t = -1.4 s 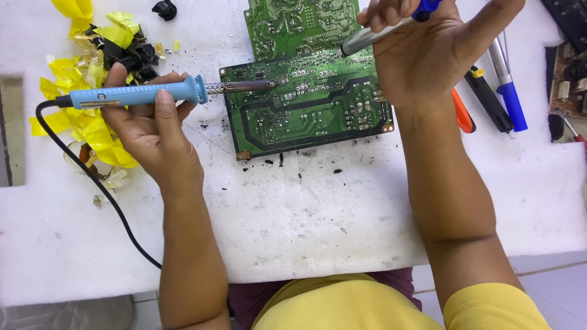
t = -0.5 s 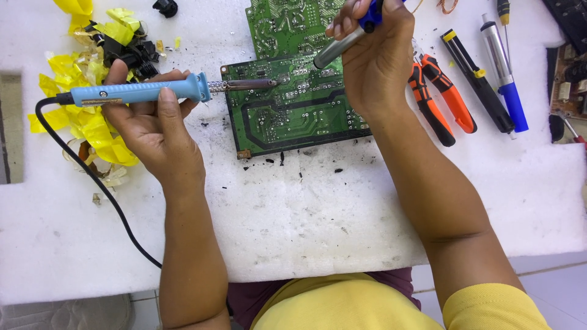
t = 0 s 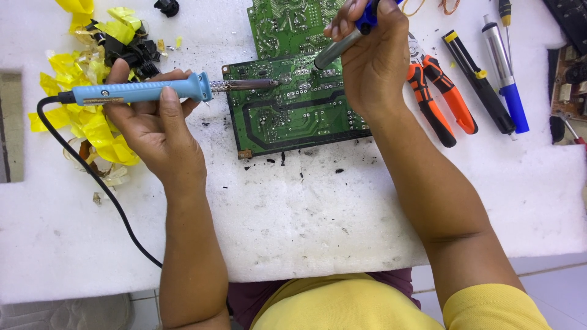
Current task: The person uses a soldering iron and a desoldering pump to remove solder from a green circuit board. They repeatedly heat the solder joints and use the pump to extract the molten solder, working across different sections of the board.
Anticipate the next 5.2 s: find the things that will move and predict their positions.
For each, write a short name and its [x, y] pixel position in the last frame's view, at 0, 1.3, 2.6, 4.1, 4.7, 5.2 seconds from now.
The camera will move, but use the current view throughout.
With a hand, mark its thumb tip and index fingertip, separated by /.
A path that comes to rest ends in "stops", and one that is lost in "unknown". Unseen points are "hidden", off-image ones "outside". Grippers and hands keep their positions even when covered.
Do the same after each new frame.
blue and silver desoldering pump: [363, 27] [409, 17] [356, 26] [413, 13] [406, 11] [385, 10]
right hand: [385, 3]/[355, 22] outside/[415, 19] [372, 8]/[348, 13] outside/[417, 10] outside/[405, 6] outside

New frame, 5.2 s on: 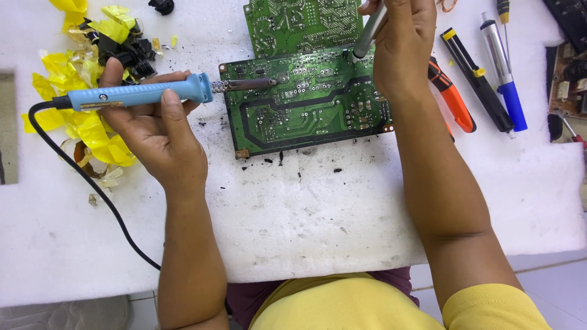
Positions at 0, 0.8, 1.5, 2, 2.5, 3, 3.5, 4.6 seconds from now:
light blue soldering iron: [168, 91] [168, 91] [169, 90] [169, 91] [169, 92] [169, 89] [171, 91] [155, 94]
blue and silver desoldering pump: [383, 7] [375, 17] [365, 28] [360, 26] [353, 24] hidden hidden [384, 65]
left hand: [167, 93]/[113, 69] [167, 91]/[113, 67] [168, 91]/[115, 68] [168, 92]/[115, 69] [172, 91]/[114, 69] [174, 90]/[114, 66] [175, 92]/[114, 68] [156, 93]/[91, 70]

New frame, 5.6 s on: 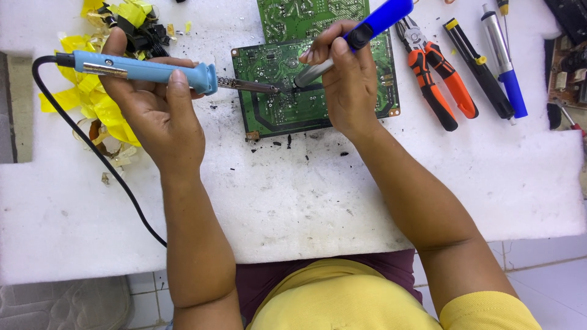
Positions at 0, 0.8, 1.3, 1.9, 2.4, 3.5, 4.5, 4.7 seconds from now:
light blue soldering iron: [174, 75] [168, 73] [172, 75] [203, 75] [212, 77] stops
blue and silver desoldering pump: [353, 41] [415, 25] [429, 41] [408, 40] [400, 42] [468, 26] [421, 38] [415, 38]
left hand: [175, 72]/[115, 40] [170, 70]/[109, 40] [174, 71]/[114, 41] [204, 72]/[154, 39] [215, 74]/[166, 40] stops
right hand: [337, 44]/[324, 41] [496, 24]/[405, 23] [482, 16]/[425, 39] [423, 14]/[402, 37] [416, 16]/[391, 37] [575, 31]/[483, 4] [437, 10]/[419, 30] [427, 15]/[406, 31]

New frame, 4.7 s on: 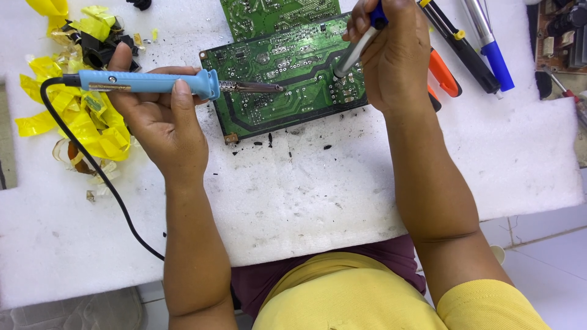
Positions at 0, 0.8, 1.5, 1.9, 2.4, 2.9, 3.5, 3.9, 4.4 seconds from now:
light blue soldering iron: [176, 84] [103, 92] [117, 95] [125, 95] [134, 94] [141, 95] [140, 93] [146, 92] [150, 93]
blue and silver desoldering pump: [377, 21] [376, 6] [346, 48] [322, 62] [309, 66] [295, 60] [394, 10] [366, 36] [349, 51]
left hand: [179, 80]/[124, 52] [104, 85]/[28, 66] [118, 88]/[41, 67] [126, 87]/[52, 65] [138, 87]/[62, 64] [143, 87]/[70, 62] [142, 86]/[69, 60] [148, 87]/[76, 59] [152, 88]/[79, 59]
right hand: outside/[368, 15] outside [367, 14]/[342, 39] [325, 44]/[314, 57] [315, 52]/[300, 63] [282, 73]/[269, 57] outside [403, 4]/[361, 37] [354, 28]/[342, 47]

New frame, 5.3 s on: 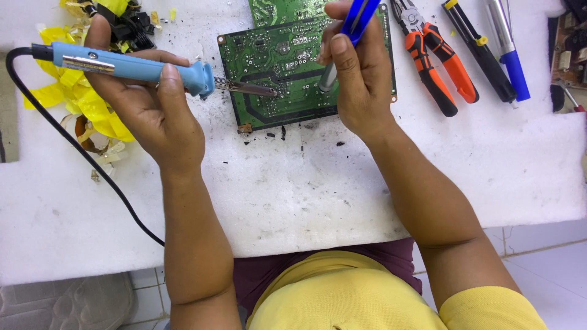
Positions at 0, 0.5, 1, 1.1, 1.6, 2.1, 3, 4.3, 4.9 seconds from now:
light blue soldering iron: [165, 73] [143, 73] [139, 72] [138, 72] [135, 73] [133, 74] [140, 75] [132, 75] [133, 77]
blue and silver desoldering pump: [348, 39] [409, 5] [420, 29] [424, 31] [391, 39] [305, 41] [275, 35] [301, 36] [286, 42]
left hand: [169, 67]/[97, 30] [145, 65]/[70, 36] [142, 66]/[65, 35] [143, 66]/[66, 36] [138, 65]/[57, 36] [140, 69]/[52, 38] [149, 70]/[64, 33] [136, 69]/[51, 35] [140, 72]/[51, 36]
right hand: [338, 40]/[330, 12] outside [506, 17]/[406, 37] [511, 19]/[409, 42] [449, 17]/[381, 42] [308, 25]/[295, 41] [268, 46]/[253, 23] [310, 15]/[290, 32] [291, 30]/[271, 39]

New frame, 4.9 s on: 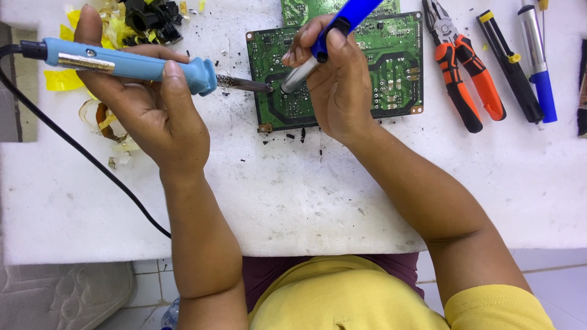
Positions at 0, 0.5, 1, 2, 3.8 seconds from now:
light blue soldering iron: [163, 71] [155, 70] [154, 70] [137, 72] [146, 73]
blue and silver desoldering pump: [324, 49] [318, 40] [423, 7] [315, 38] outside
left hand: [170, 66]/[88, 25] [159, 63]/[78, 26] [162, 65]/[77, 31] [145, 63]/[58, 33] [151, 67]/[66, 36]
right hand: [332, 37]/[308, 43] [313, 38]/[299, 27] [538, 4]/[416, 10] [323, 21]/[301, 36] outside

